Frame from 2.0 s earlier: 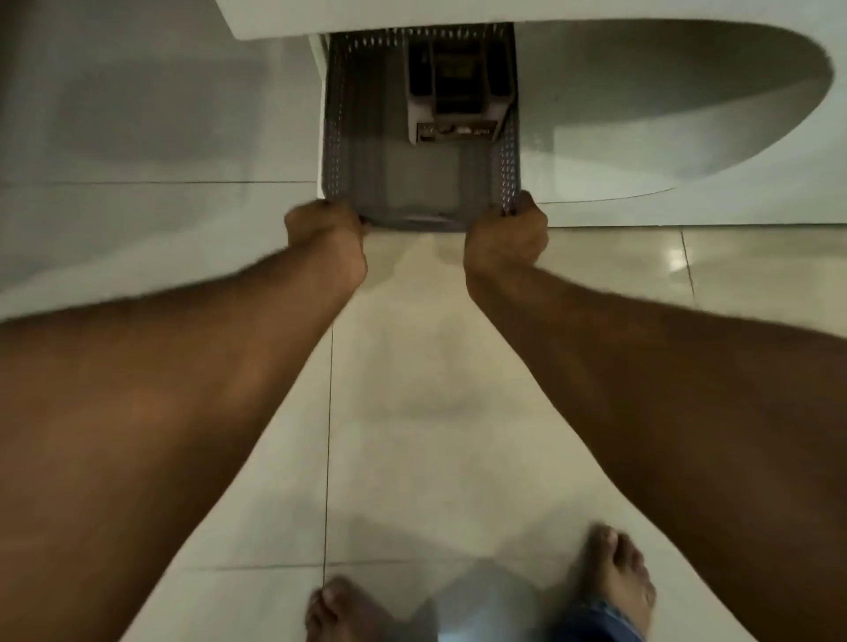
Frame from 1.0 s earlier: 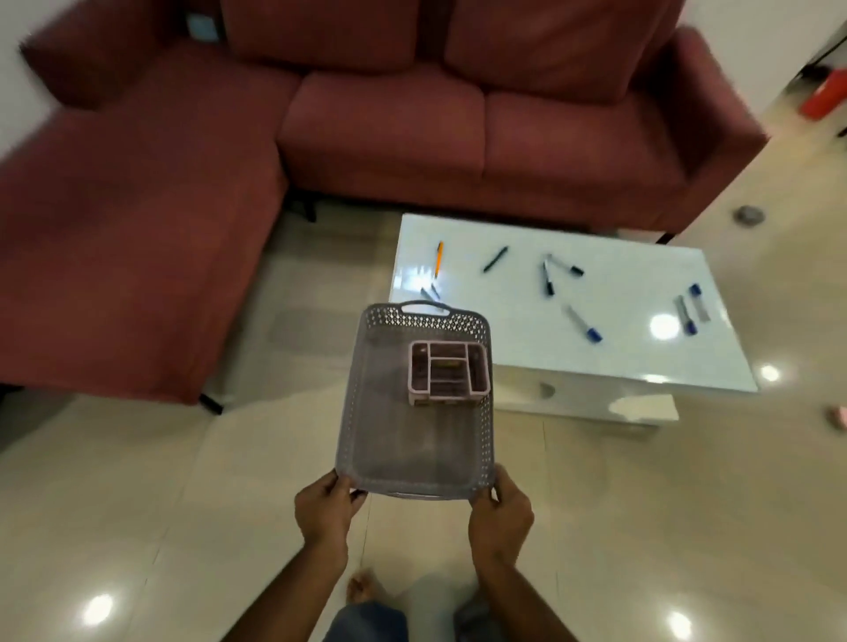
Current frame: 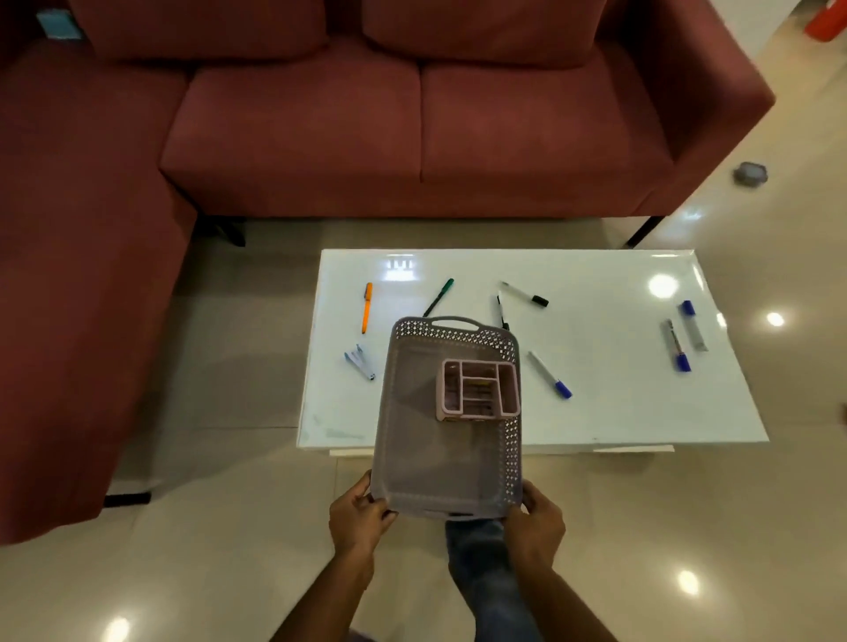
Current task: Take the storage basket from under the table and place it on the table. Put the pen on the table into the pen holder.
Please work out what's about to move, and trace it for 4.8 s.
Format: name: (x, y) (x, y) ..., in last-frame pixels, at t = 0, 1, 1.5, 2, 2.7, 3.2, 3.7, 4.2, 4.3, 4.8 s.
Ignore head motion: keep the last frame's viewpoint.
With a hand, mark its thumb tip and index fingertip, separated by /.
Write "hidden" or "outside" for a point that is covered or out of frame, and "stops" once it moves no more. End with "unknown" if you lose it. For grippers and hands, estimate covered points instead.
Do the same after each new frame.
gray perforated storage basket: (447, 418) (450, 383) stops
pink divided pen holder: (478, 389) (471, 357) (507, 353) (605, 403) (633, 355) (641, 349) stops
white marker with blue cap: (551, 375) (551, 375) (551, 375) (551, 375) (551, 375) (551, 375) (552, 379) (668, 338) (661, 339) (643, 321)
left hand: (394, 504)/(376, 474) (438, 386)/(427, 369) (472, 366)/(466, 353) (573, 414)/(570, 399) (609, 371)/(599, 359) (550, 406)/(543, 390) (545, 418)/(555, 390) (611, 392)/(581, 346) (622, 392)/(591, 339) (621, 382)/(603, 341)
right hand: (503, 502)/(503, 480) (498, 375)/(507, 362) (545, 373)/(547, 367) (648, 430)/(647, 422) (662, 370)/(662, 364) (572, 391)/(576, 373) (565, 401)/(568, 392) (689, 351)/(695, 347) (678, 343)/(683, 341) (652, 311)/(651, 312)

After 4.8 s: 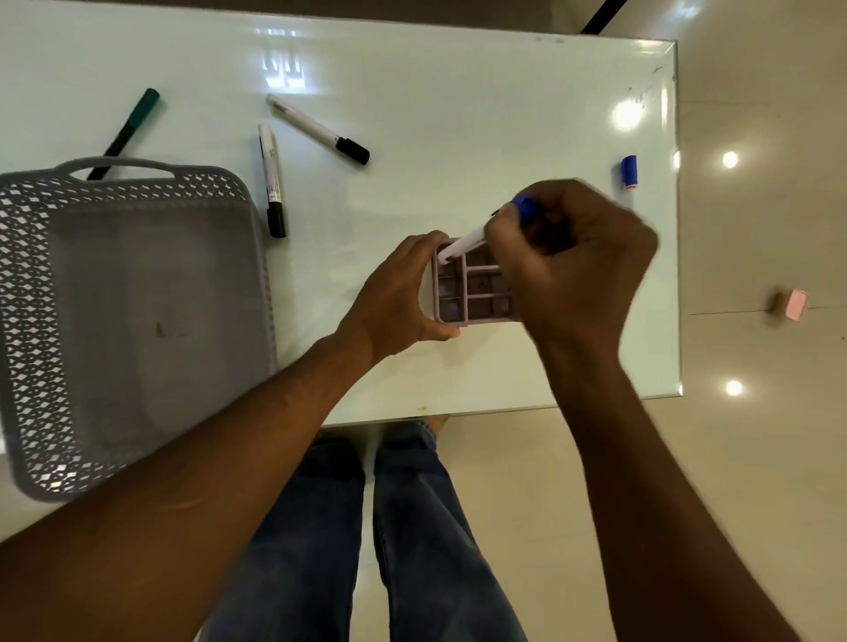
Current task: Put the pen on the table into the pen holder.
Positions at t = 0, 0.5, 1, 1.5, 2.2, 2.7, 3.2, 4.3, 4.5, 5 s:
pink divided pen holder: (490, 281) (490, 281) (490, 281) (490, 281) (517, 282) (524, 279) (522, 278) (513, 282) (493, 283) (444, 270)
white marker with blue cap: (486, 233) (452, 243) (486, 248) (486, 248) (491, 245) (498, 244) (496, 243) (489, 247) (453, 248) (408, 229)
white marker with blue cap: (590, 242) (590, 242) (590, 242) (649, 250) (481, 266) (472, 262) (470, 262) (476, 252) (444, 255) (404, 235)
white marker with blue cap: (630, 189) (630, 189) (630, 189) (630, 189) (630, 189) (630, 189) (603, 204) (466, 276) (442, 279) (397, 259)
left hand: (463, 332)/(447, 246) (465, 326)/(445, 242) (481, 333)/(460, 238) (491, 335)/(476, 247) (498, 327)/(466, 249) (497, 335)/(466, 249) (495, 336)/(466, 248) (493, 329)/(468, 253) (470, 337)/(441, 253) (362, 297)/(380, 217)
right hand: (519, 202)/(520, 202) (453, 235)/(477, 215) (576, 274)/(603, 278) (706, 225)/(704, 231) (473, 267)/(494, 253) (636, 192)/(654, 186) (605, 191)/(607, 191) (470, 276)/(496, 252) (551, 259)/(571, 246) (503, 268)/(501, 258)

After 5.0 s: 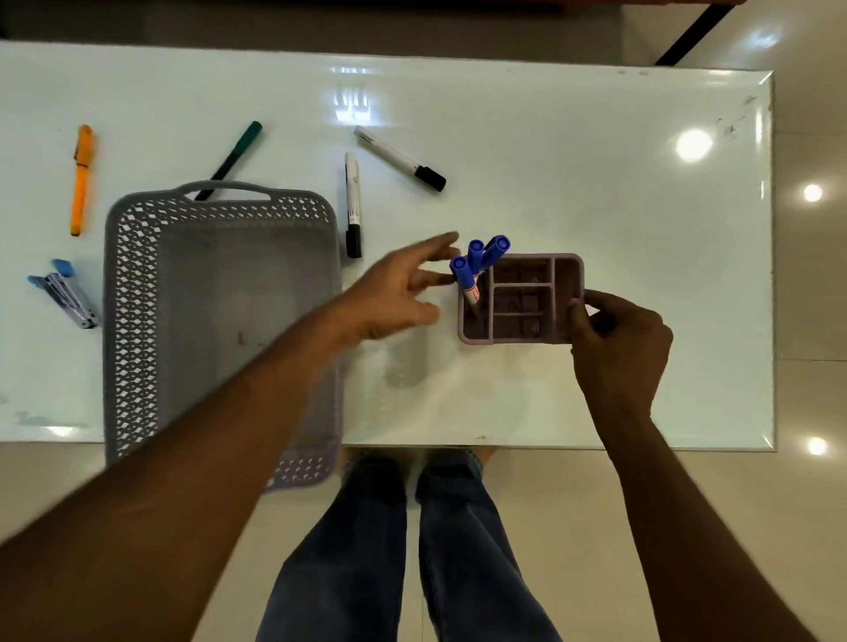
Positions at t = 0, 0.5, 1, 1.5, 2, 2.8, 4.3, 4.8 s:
pink divided pen holder: (521, 298) (506, 297) (502, 294) (494, 295) (491, 294) (491, 294) (489, 294) (433, 277)
white marker with blue cap: (490, 255) (476, 250) (471, 248) (458, 250) (457, 250) (456, 251) (451, 250) (388, 227)
white marker with blue cap: (475, 261) (461, 256) (456, 254) (443, 256) (441, 256) (439, 256) (436, 256) (376, 233)
white marker with blue cap: (468, 285) (452, 278) (448, 276) (431, 267) (435, 279) (433, 278) (429, 279) (367, 256)
white marker with black cap: (401, 159) (401, 159) (366, 212) (429, 286) (437, 315) (434, 315) (434, 322) (368, 299)
white marker with black cap: (352, 205) (352, 205) (352, 205) (352, 205) (352, 205) (369, 229) (448, 331) (384, 308)
left hand: (434, 321)/(456, 243) (400, 199)/(436, 172) (364, 221)/(333, 199) (441, 296)/(424, 270) (398, 309)/(405, 267) (370, 230)/(381, 225) (359, 289)/(370, 267) (184, 144)/(189, 127)
right hand: (580, 299)/(577, 288) (565, 299)/(568, 287) (563, 300)/(563, 289) (551, 299)/(552, 288) (551, 299)/(548, 290) (550, 300)/(545, 290) (544, 297)/(541, 294) (477, 264)/(481, 269)

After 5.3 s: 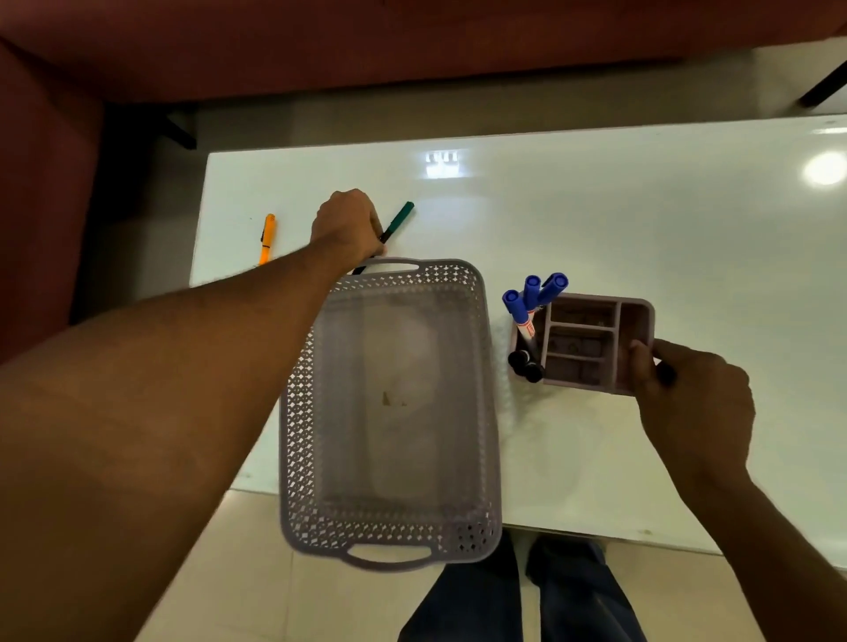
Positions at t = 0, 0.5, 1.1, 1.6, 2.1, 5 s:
pink divided pen holder: (584, 342) (604, 340) (604, 340) (596, 342) (578, 330) hidden
white marker with black cap: (519, 360) (518, 359) (516, 358) (528, 347) (532, 331) hidden
white marker with black cap: (532, 371) (532, 369) (531, 366) (531, 364) (526, 349) hidden
green pen: (386, 236) (673, 249) (655, 319) (652, 306) (644, 287) hidden
left hand: (386, 249)/(376, 235) (649, 274)/(648, 248) (542, 409)/(553, 257) (547, 391)/(522, 288) (274, 251)/(265, 240) unknown
right hand: (650, 343)/(634, 363) (687, 279)/(704, 241) (647, 320)/(648, 313) (669, 367)/(651, 362) (660, 351)/(652, 345) unknown

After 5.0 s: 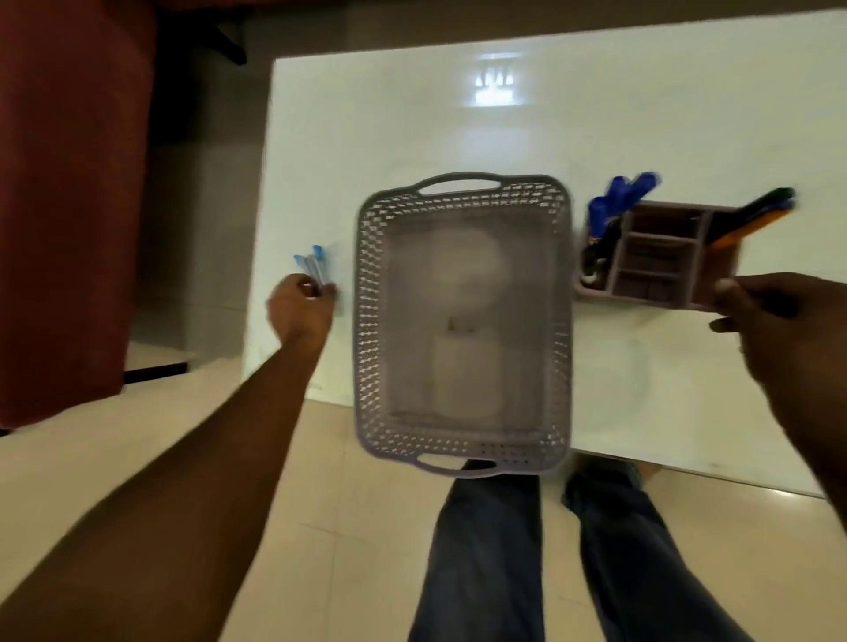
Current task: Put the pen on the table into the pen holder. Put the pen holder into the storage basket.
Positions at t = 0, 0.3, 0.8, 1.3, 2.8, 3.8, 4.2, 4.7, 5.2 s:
pink divided pen holder: hidden (646, 253) (641, 252) (633, 251) (683, 256) (430, 241) stops
white marker with blue cap: hidden (628, 194) (620, 197) (619, 196) (666, 177) (373, 197) (350, 204) stops
white marker with blue cap: hidden (611, 198) (605, 199) (604, 197) (638, 184) (357, 202) (338, 209) stops
white marker with blue cap: hidden (598, 219) (595, 216) (597, 215) (621, 222) (347, 217) (333, 227) (307, 244) (307, 244)
white marker with black cap: hidden (602, 243) (598, 243) (595, 242) (639, 258) (361, 238) (285, 271) hidden hidden
white marker with black cap: hidden (586, 263) (582, 263) (578, 258) (605, 282) (355, 262) (282, 304) hidden hidden
green pen: hidden (751, 211) (741, 211) (738, 210) (837, 200) (466, 213) (434, 232) hidden hidden
orange pen: hidden (744, 229) (734, 227) (729, 227) (834, 224) (468, 243) (453, 283) stops
blue and silver stapler: hidden (315, 234) (690, 278) (692, 261) (721, 302) (419, 266) (415, 279) stops

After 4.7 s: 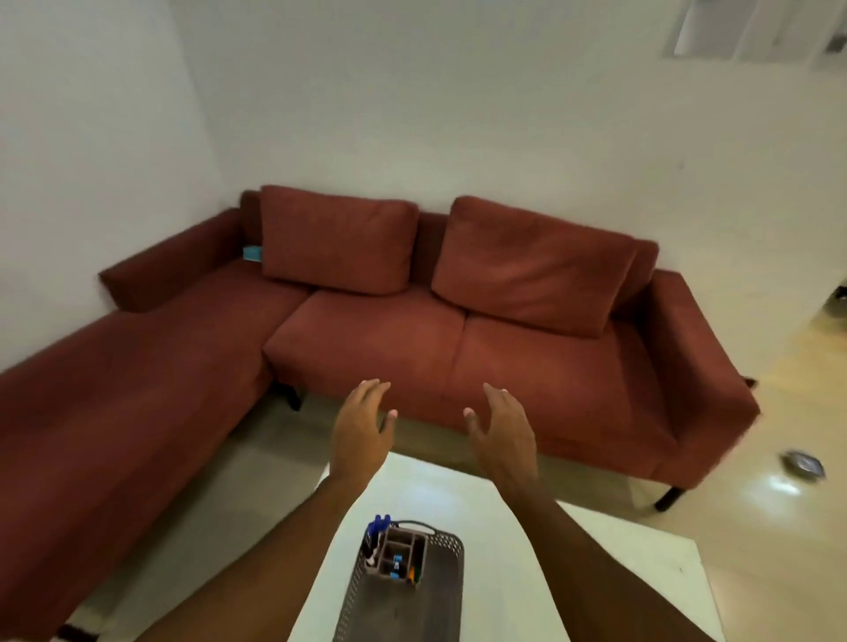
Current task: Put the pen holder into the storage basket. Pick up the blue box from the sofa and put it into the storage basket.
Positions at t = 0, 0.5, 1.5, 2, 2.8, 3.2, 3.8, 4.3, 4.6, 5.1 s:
left hand: (391, 414)/(386, 387) (285, 450)/(263, 407) outside outside (114, 238)/(113, 227) (177, 223)/(176, 216) (190, 197)/(189, 193) (182, 204)/(180, 199) (205, 231)/(204, 226) (243, 251)/(237, 248)
right hand: (469, 411)/(489, 386) (398, 412)/(414, 368) outside/(21, 378) (81, 318)/(115, 287) (171, 242)/(189, 224) (217, 224)/(228, 209) (230, 205)/(237, 193) (210, 208)/(214, 199) (232, 230)/(235, 223) (246, 251)/(254, 244)

